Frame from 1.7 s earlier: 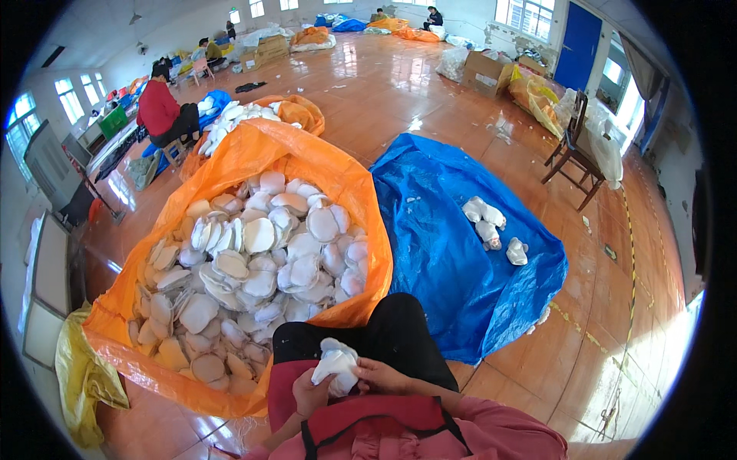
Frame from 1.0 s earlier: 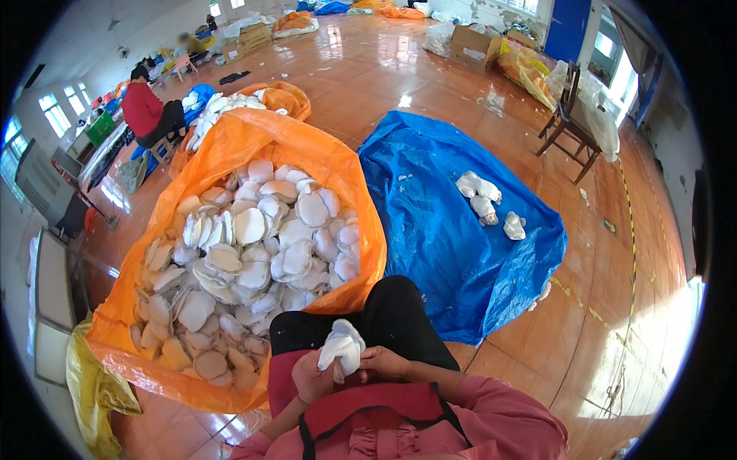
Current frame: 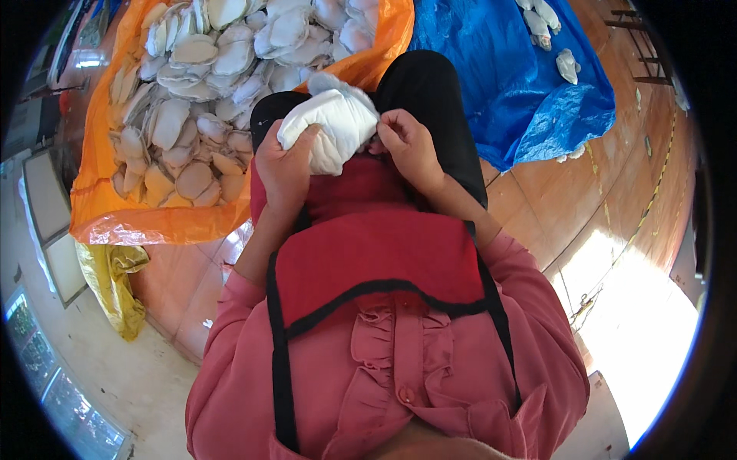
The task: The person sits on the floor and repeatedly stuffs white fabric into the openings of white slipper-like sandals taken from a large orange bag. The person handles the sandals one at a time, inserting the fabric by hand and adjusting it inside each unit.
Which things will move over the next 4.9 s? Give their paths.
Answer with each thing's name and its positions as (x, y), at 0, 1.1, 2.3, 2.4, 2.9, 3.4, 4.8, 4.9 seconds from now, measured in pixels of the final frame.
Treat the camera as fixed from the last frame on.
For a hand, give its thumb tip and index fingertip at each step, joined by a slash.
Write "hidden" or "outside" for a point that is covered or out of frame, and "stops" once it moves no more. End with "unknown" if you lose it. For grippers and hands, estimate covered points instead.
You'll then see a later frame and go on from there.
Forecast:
white and grey fabric plush toy shell: (330, 124) (329, 128) (340, 153) (341, 159) (347, 151) (356, 145) (386, 134) (379, 137)
left hand: (313, 128)/(309, 123) (311, 133)/(313, 117) (326, 166)/(325, 147) (318, 165)/(318, 150) (348, 162)/(349, 145) (368, 156)/(345, 135) (388, 177)/(373, 124) (378, 179)/(360, 120)
right hand: (377, 130)/(375, 127) (378, 137)/(372, 116) (367, 167)/(359, 162) (371, 171)/(365, 170) (375, 152)/(370, 124) (370, 135)/(369, 119) (381, 143)/(370, 145) (394, 136)/(373, 141)

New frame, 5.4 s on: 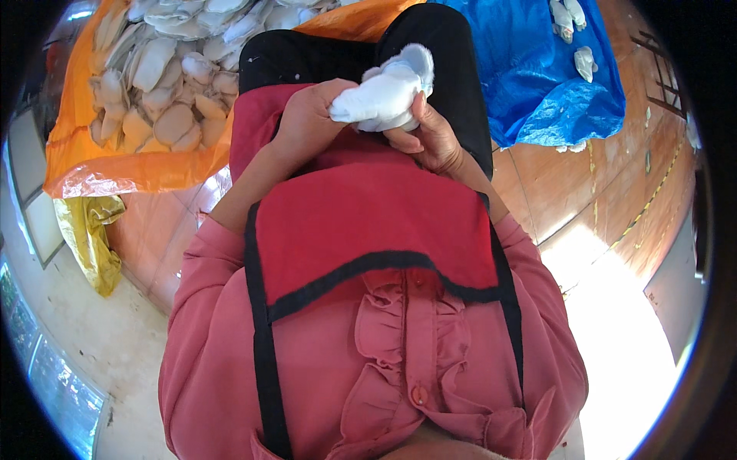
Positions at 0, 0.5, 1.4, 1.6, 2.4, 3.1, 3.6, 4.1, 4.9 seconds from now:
white and grey fabric plush toy shell: (386, 92) (385, 106) (392, 105) (388, 117) (386, 86) (395, 89) (407, 93) (381, 90) (321, 77)
left hand: (361, 115)/(361, 96) (371, 127)/(369, 104) (370, 115)/(365, 108) (363, 125)/(364, 119) (372, 93)/(371, 67) (400, 107)/(392, 64) (390, 109)/(396, 92) (361, 98)/(358, 65) (311, 94)/(311, 69)
right hand: (429, 98)/(378, 107) (406, 142)/(356, 117) (379, 157)/(354, 126) (370, 166)/(350, 141) (434, 97)/(370, 99) (442, 96)/(382, 96) (453, 103)/(398, 101) (408, 102)/(382, 98) (346, 81)/(348, 67)

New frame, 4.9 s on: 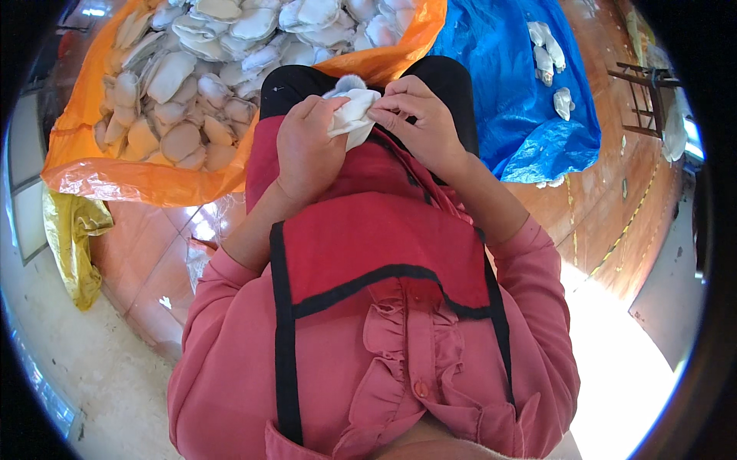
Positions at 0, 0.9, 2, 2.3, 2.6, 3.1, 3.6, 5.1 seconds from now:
white and grey fabric plush toy shell: (352, 112) (341, 113) (364, 118) (369, 126) (369, 140) (370, 146) (358, 132) (388, 141)
left hand: (340, 126)/(345, 103) (336, 133)/(349, 115) (354, 100)/(352, 93) (347, 102)/(336, 91) (355, 134)/(357, 131) (359, 150)/(359, 138) (341, 135)/(340, 130) (378, 159)/(393, 77)
right hand: (374, 117)/(376, 106) (402, 120)/(399, 121) (381, 99)/(379, 96) (382, 101)/(377, 102) (372, 115)/(377, 120) (368, 121)/(372, 128) (365, 124)/(360, 118) (391, 123)/(373, 94)

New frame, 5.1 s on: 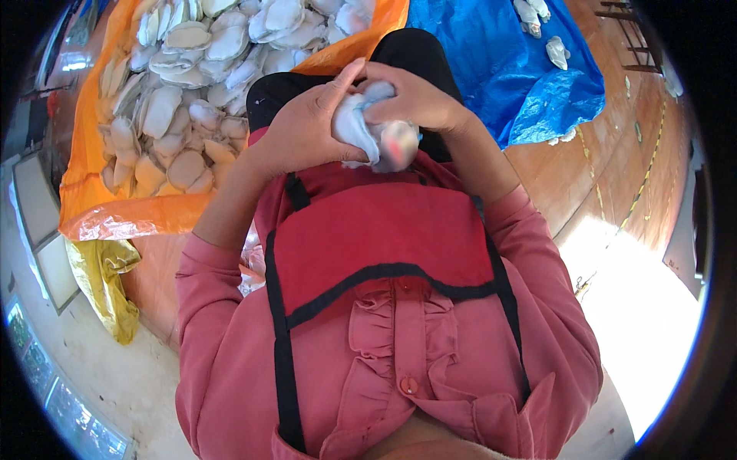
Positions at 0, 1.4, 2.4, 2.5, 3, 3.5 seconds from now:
white and grey fabric plush toy shell: (371, 129) (327, 99) (349, 134) (355, 142) (373, 149) (358, 138)
left hand: (364, 148)/(359, 64) (293, 90)/(295, 74) (331, 156)/(331, 87) (337, 171)/(344, 111) (352, 170)/(336, 151) (352, 151)/(336, 130)
right hand: (369, 109)/(347, 84) (339, 110)/(353, 94) (366, 141)/(358, 129) (371, 150)/(362, 138) (383, 153)/(378, 139) (371, 145)/(372, 128)

